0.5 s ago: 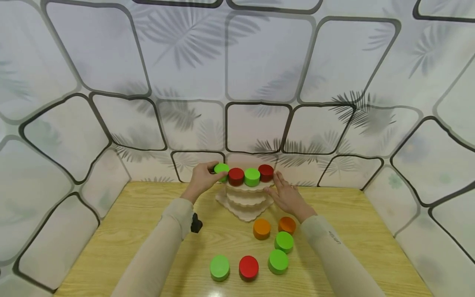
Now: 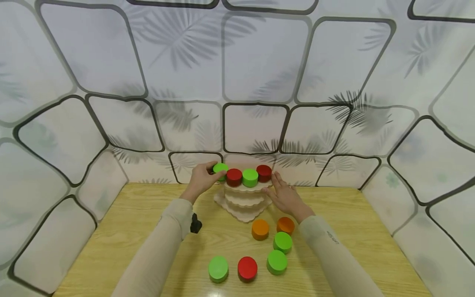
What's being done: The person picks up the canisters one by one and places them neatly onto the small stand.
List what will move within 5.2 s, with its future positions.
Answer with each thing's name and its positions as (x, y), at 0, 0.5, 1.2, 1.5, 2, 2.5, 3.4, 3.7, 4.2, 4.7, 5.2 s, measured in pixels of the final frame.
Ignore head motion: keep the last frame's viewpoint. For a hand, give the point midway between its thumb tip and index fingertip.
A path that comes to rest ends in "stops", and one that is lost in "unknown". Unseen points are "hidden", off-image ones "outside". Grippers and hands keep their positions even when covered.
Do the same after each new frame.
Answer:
green canister: (218, 269) (218, 269) (218, 269) (218, 269) (218, 269) (218, 269) (218, 269) (218, 269) (218, 268) (219, 264) (227, 250)
left hand: (222, 166) (221, 165) (205, 177) (207, 192) (218, 227) (218, 248) (218, 263) (218, 265) (217, 266) (219, 261) (227, 248)

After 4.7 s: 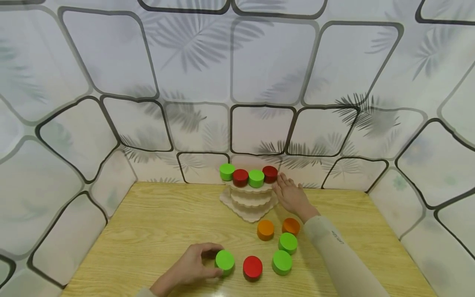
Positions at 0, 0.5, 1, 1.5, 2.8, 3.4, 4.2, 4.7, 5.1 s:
green canister: (225, 262) (233, 249) (239, 235) (245, 219) (252, 204) (256, 201) (258, 200) stops
left hand: (225, 260) (233, 247) (239, 232) (245, 218) (252, 203) (255, 200) stops

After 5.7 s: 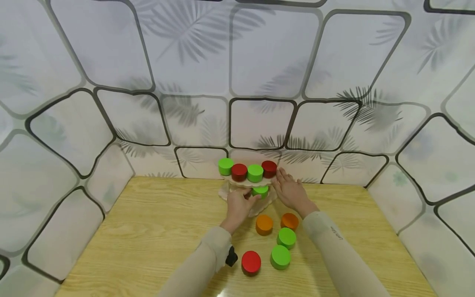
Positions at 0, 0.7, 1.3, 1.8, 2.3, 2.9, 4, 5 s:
red canister: (251, 263) (251, 263) (251, 263) (251, 263) (251, 263) (251, 263) (250, 261) (247, 217)
left hand: (258, 193) (257, 193) (251, 206) (252, 230) (253, 248) (251, 258) (251, 262) (248, 216)

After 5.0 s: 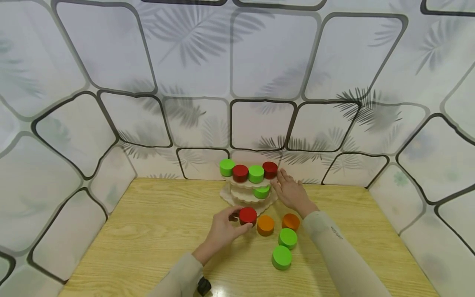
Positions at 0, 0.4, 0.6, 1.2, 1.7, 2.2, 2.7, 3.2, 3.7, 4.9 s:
red canister: (248, 217) (248, 207) (249, 204) (248, 201) (249, 198) (250, 196) stops
left hand: (250, 216) (250, 206) (250, 204) (250, 200) (251, 197) (251, 196) (252, 195) (251, 193) (252, 196) (249, 200)

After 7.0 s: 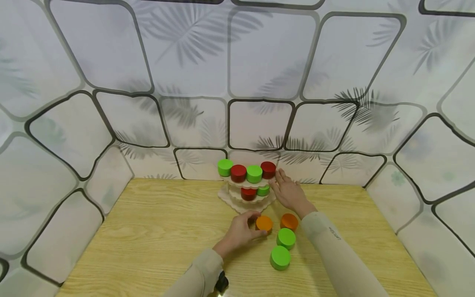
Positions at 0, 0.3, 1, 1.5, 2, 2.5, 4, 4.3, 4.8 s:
orange canister: (264, 225) (264, 225) (257, 225) (243, 213) (235, 204) (231, 197) (233, 188) stops
left hand: (264, 223) (264, 223) (258, 222) (244, 210) (236, 202) (232, 195) (234, 187) stops

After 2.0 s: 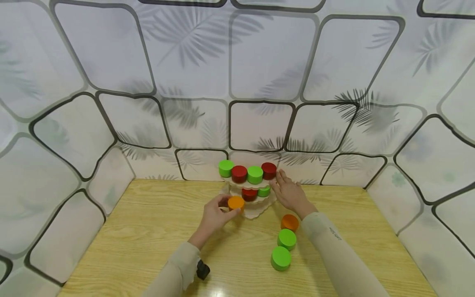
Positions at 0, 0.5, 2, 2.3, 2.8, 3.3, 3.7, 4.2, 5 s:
orange canister: (236, 205) (232, 198) (234, 189) stops
left hand: (237, 203) (233, 196) (235, 187) (235, 187) (235, 187) (232, 189) (231, 200) (251, 224) (277, 254)

